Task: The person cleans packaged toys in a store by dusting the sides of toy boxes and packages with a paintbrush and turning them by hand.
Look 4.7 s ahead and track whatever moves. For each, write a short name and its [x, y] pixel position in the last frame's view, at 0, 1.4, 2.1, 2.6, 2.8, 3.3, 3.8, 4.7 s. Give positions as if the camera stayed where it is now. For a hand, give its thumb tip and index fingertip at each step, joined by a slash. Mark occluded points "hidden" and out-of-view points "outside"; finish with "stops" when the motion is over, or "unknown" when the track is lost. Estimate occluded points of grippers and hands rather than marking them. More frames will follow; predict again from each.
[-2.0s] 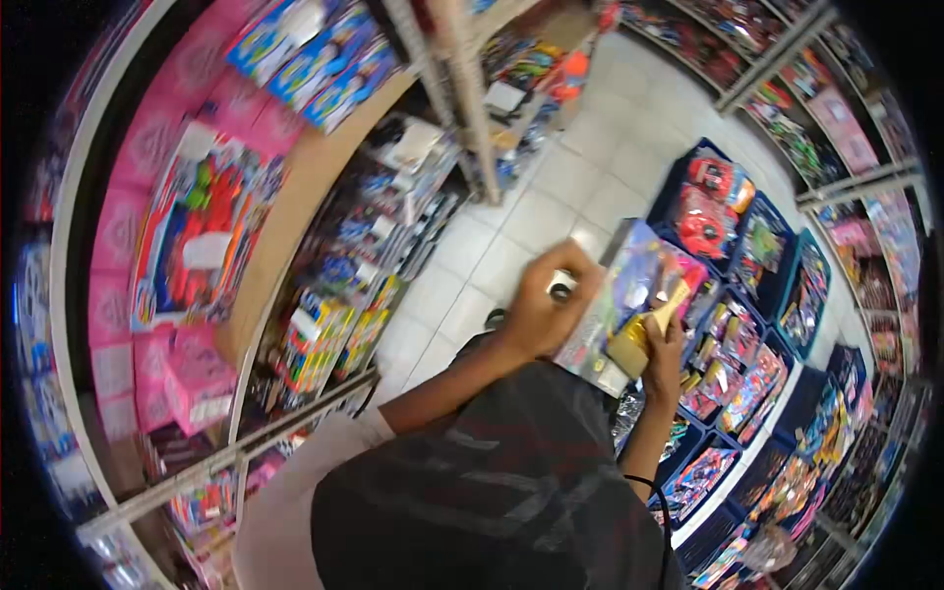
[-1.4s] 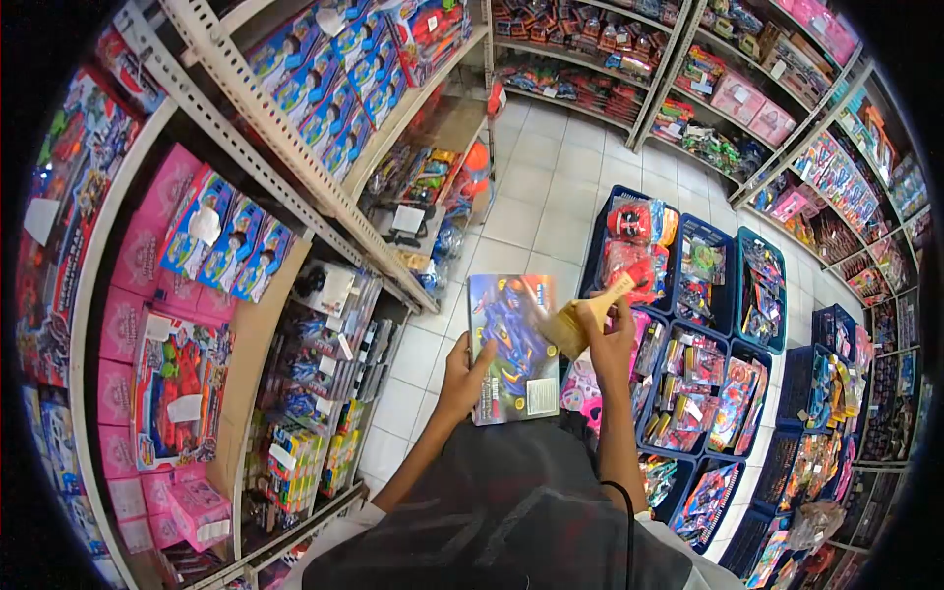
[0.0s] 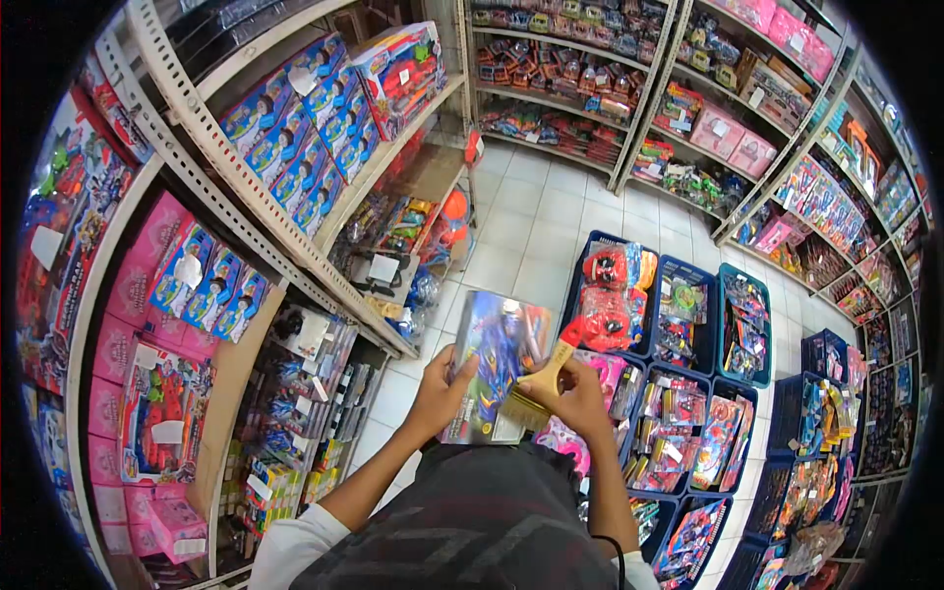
blue and purple toy box: [499, 369] [348, 438] [330, 463] [323, 470] [318, 468] [315, 473] [331, 483] [342, 498]
paintbrush with red-tipped handle: [546, 376] [389, 443] [375, 467] [361, 477] [354, 480] [353, 478] [361, 500] [376, 508]
left hand: [475, 361]/[477, 358] [332, 435]/[339, 444] [310, 457]/[322, 456] [304, 463]/[317, 463] [298, 461]/[310, 462] [295, 464]/[308, 468] [312, 474]/[321, 480] [325, 489]/[334, 493]
right hand: [534, 381]/[545, 369] [382, 446]/[392, 439] [363, 465]/[377, 461] [351, 475]/[365, 468] [345, 473]/[360, 467] [340, 474]/[354, 469] [351, 499]/[366, 492] [366, 507]/[380, 501]

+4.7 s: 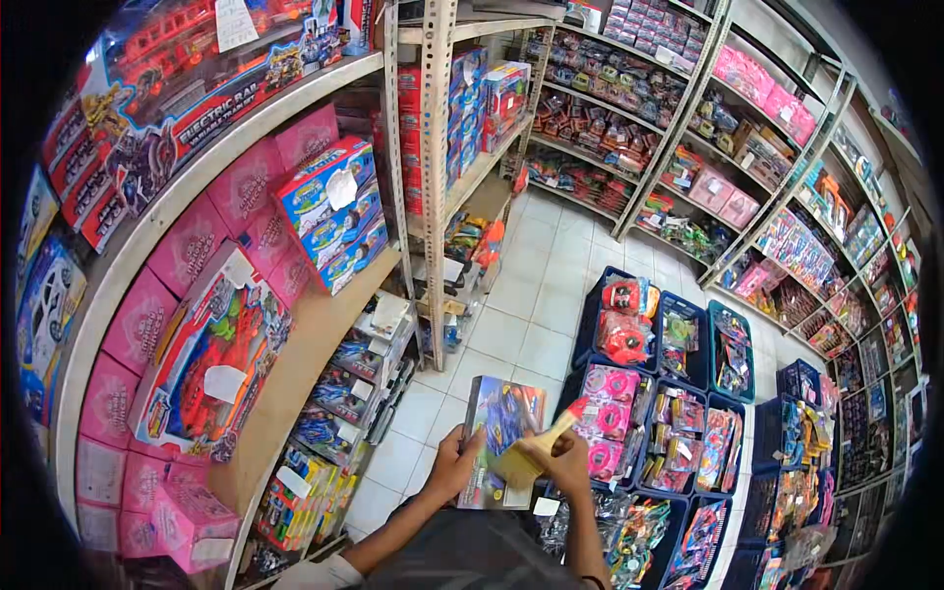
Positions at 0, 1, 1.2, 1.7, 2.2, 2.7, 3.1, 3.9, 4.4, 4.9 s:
blue and purple toy box: [500, 442] [515, 449] [519, 457] [532, 464] [548, 456] [552, 458] [550, 451] [522, 429] [505, 417] [481, 414]
paintbrush with red-tipped handle: [537, 447] [556, 446] [551, 445] [558, 432] [596, 421] [616, 415] [608, 408] [573, 406] [559, 406] [565, 392]
left hand: [483, 434]/[485, 441] [500, 438]/[499, 447] [505, 446]/[503, 453] [527, 458]/[520, 447] [549, 456]/[542, 444] [554, 466]/[546, 443] [547, 468]/[537, 436] [524, 445]/[511, 415] [500, 424]/[491, 405] [467, 410]/[466, 401]
right hand: [529, 446]/[536, 441] [544, 448]/[551, 442] [542, 446]/[550, 438] [554, 426]/[561, 422] [586, 415]/[593, 416] [602, 411]/[609, 413] [611, 396]/[616, 396] [577, 396]/[582, 397] [555, 399]/[563, 401] [551, 390]/[560, 391]

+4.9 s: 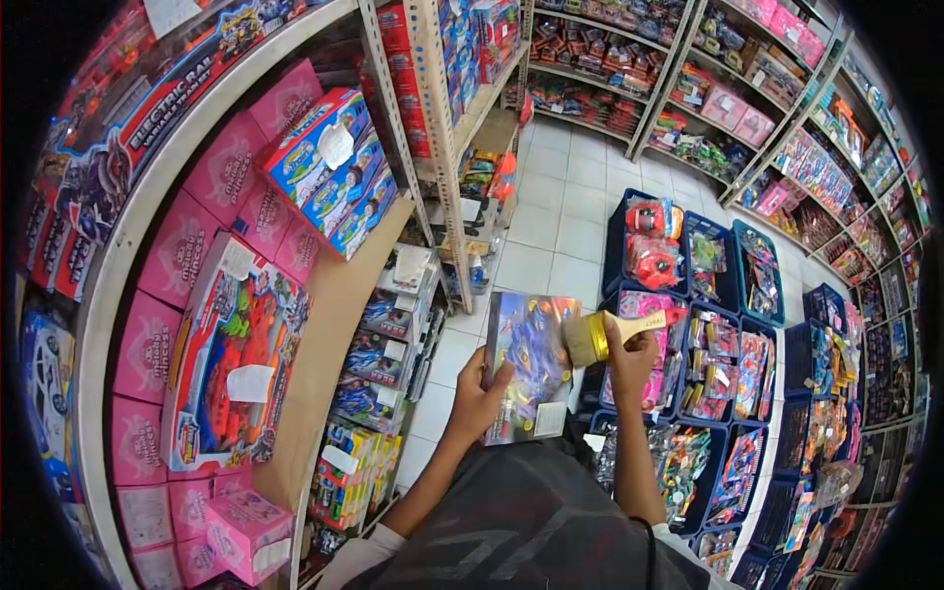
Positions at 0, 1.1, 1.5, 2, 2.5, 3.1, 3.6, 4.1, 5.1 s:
blue and purple toy box: [529, 367] [548, 367] [620, 420] [660, 451] [661, 459] [650, 480] [621, 486] [542, 484] [492, 485]
paintbrush with red-tipped handle: [614, 332] [676, 393] [718, 436] [729, 459] [728, 459] [718, 440] [696, 434] [622, 444] [570, 459]
left hand: [514, 366]/[511, 354] [525, 379]/[544, 384] [603, 410]/[614, 425] [652, 441]/[651, 452] [651, 452]/[652, 465] [646, 465]/[652, 475] [611, 473]/[623, 484] [525, 469]/[545, 480] [474, 472]/[498, 484]
right hand: [599, 331]/[608, 331] [667, 401]/[663, 392] [717, 436]/[712, 425] [731, 457]/[726, 449] [728, 455]/[723, 451] [721, 434]/[716, 430] [698, 429]/[697, 424] [624, 437]/[634, 429] [566, 455]/[577, 452]

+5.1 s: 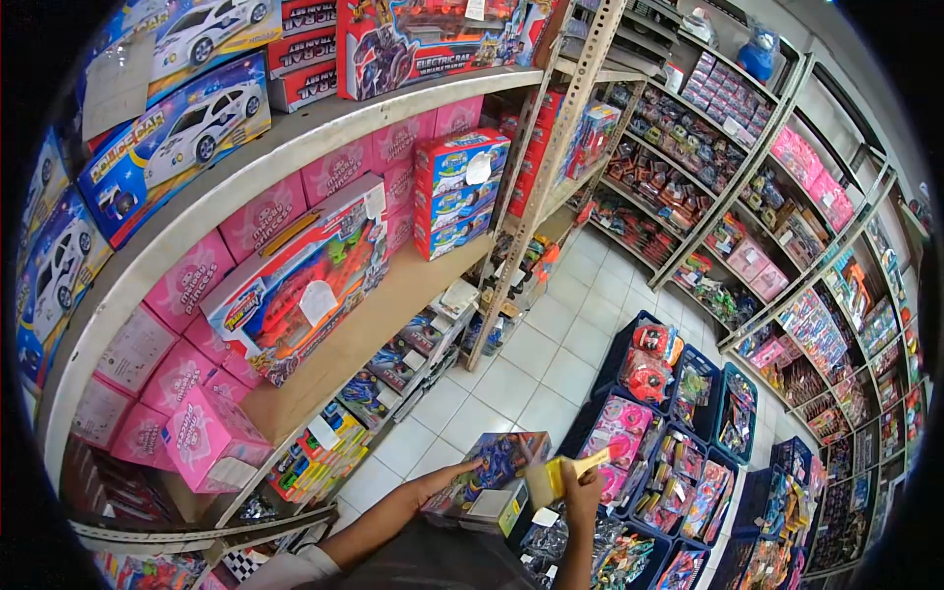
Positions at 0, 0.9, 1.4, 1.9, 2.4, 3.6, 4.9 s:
blue and purple toy box: [490, 481] [484, 495] [480, 496] [466, 493] [454, 486] [458, 491] [454, 494]
paintbrush with red-tipped handle: [566, 472] [568, 477] [547, 504] [542, 487] [517, 489] [510, 498] [508, 510]
left hand: [480, 462]/[493, 484] [472, 477]/[485, 491] [469, 478]/[485, 490] [456, 475]/[472, 486] [442, 471]/[459, 483] [444, 475]/[458, 487] [440, 478]/[456, 489]
right hand: [566, 464]/[572, 469] [568, 467]/[567, 474] [548, 492]/[551, 493] [537, 482]/[540, 482] [512, 483]/[516, 479] [503, 493]/[511, 489] [509, 497]/[512, 498]

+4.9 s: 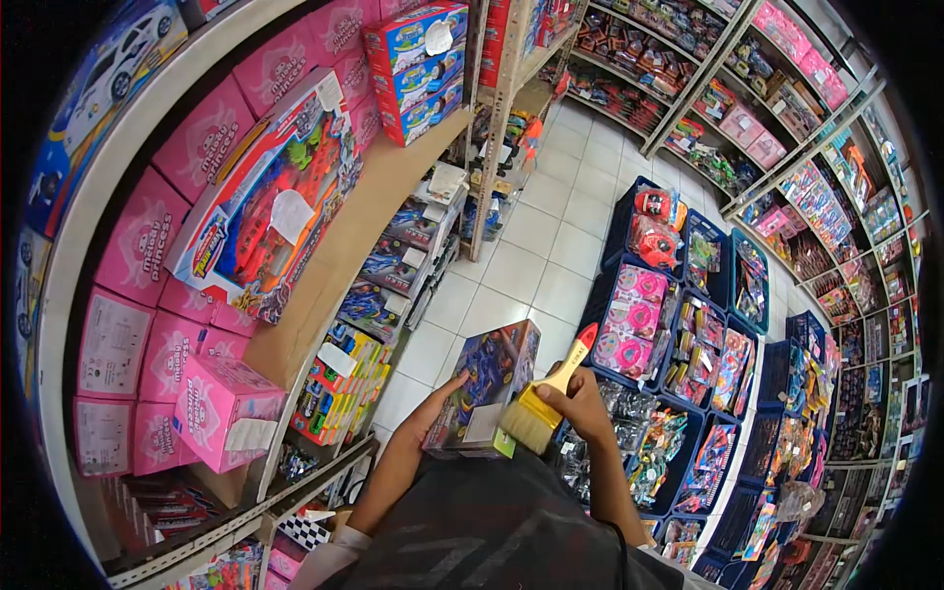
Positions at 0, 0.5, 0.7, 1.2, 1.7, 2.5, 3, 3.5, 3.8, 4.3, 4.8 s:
blue and purple toy box: [485, 389] [504, 377] [511, 373] [542, 364] [594, 332] [624, 288] [580, 291] [576, 298] [580, 298] [600, 291] [587, 300]
paintbrush with red-tipped handle: [547, 395] [570, 377] [585, 367] [608, 369] [659, 337] [692, 276] [667, 279] [659, 293] [663, 296] [679, 305] [669, 308]
left hand: [467, 374]/[486, 383] [491, 363]/[508, 373] [501, 357]/[517, 370] [534, 346]/[542, 359] [586, 317]/[589, 332] [613, 273]/[621, 289] [560, 291]/[576, 289] [558, 303]/[571, 302] [560, 308]/[573, 308] [584, 294]/[591, 307] [565, 306]/[579, 308]
right hand: [545, 380]/[548, 381] [569, 368]/[572, 369] [575, 365]/[574, 371] [607, 358]/[601, 364] [662, 327]/[652, 334] [694, 266]/[688, 276] [660, 276]/[660, 284] [654, 290]/[656, 293] [660, 291]/[663, 294] [676, 299]/[678, 302] [667, 301]/[668, 304]

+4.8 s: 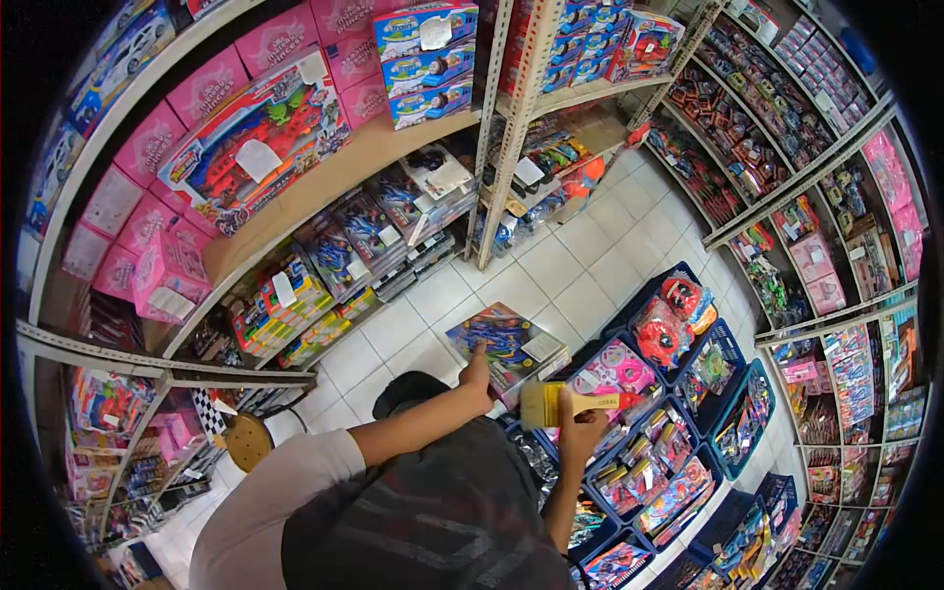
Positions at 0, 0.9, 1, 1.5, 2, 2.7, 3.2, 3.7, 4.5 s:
blue and purple toy box: [507, 350] [389, 316] [381, 315] [371, 323] [372, 325] [383, 351] [374, 356] [378, 353] [382, 344]
paintbrush with red-tipped handle: [569, 403] [448, 358] [427, 361] [410, 371] [418, 378] [409, 396] [381, 407] [414, 404] [399, 402]
left hand: [478, 343]/[497, 353] [363, 307]/[387, 318] [355, 305]/[379, 316] [347, 309]/[370, 323] [350, 308]/[374, 327] [358, 335]/[383, 354] [351, 340]/[375, 358] [357, 336]/[382, 353] [364, 327]/[386, 346]
right hand: [568, 393]/[573, 398] [443, 346]/[452, 355] [425, 348]/[437, 356] [411, 360]/[418, 368] [410, 365]/[422, 371] [404, 385]/[414, 389] [379, 394]/[391, 401] [405, 393]/[414, 399] [392, 391]/[402, 395]

